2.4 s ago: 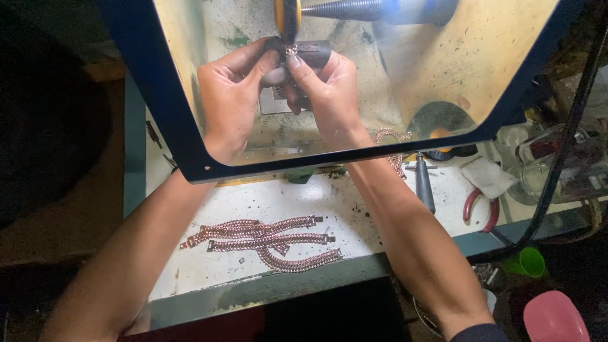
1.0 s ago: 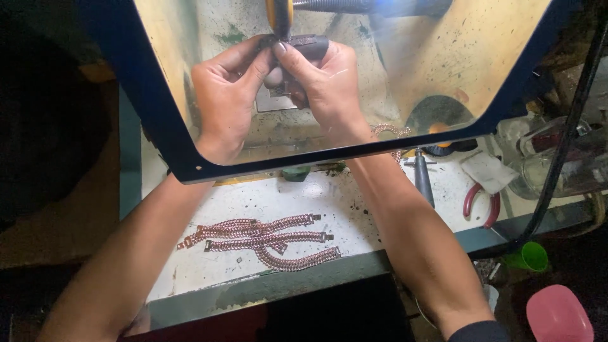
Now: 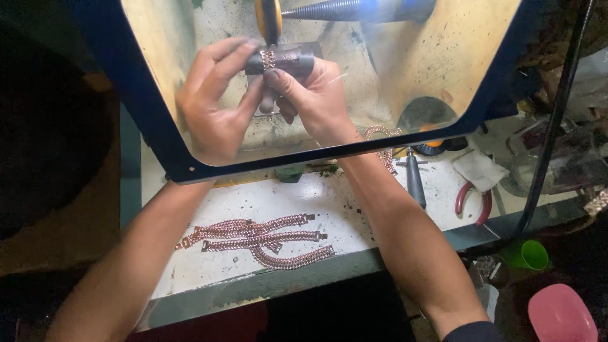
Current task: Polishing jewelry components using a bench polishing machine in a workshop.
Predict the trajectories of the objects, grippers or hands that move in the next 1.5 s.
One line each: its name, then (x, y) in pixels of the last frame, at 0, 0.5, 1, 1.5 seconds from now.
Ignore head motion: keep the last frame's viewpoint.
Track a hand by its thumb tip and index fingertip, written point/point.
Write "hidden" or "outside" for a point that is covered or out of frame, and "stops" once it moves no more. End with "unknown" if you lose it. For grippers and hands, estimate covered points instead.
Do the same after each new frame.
rose-gold chain bracelet: (268, 60) (275, 103) (281, 100) (281, 101)
dark cylindrical support rod: (283, 62) (334, 167) (492, 268) hidden
left hand: (264, 71)/(252, 44) (271, 77)/(273, 75) stops
right hand: (269, 71)/(260, 76) (307, 178)/(322, 183) (458, 260)/(475, 256) (483, 193)/(489, 196)

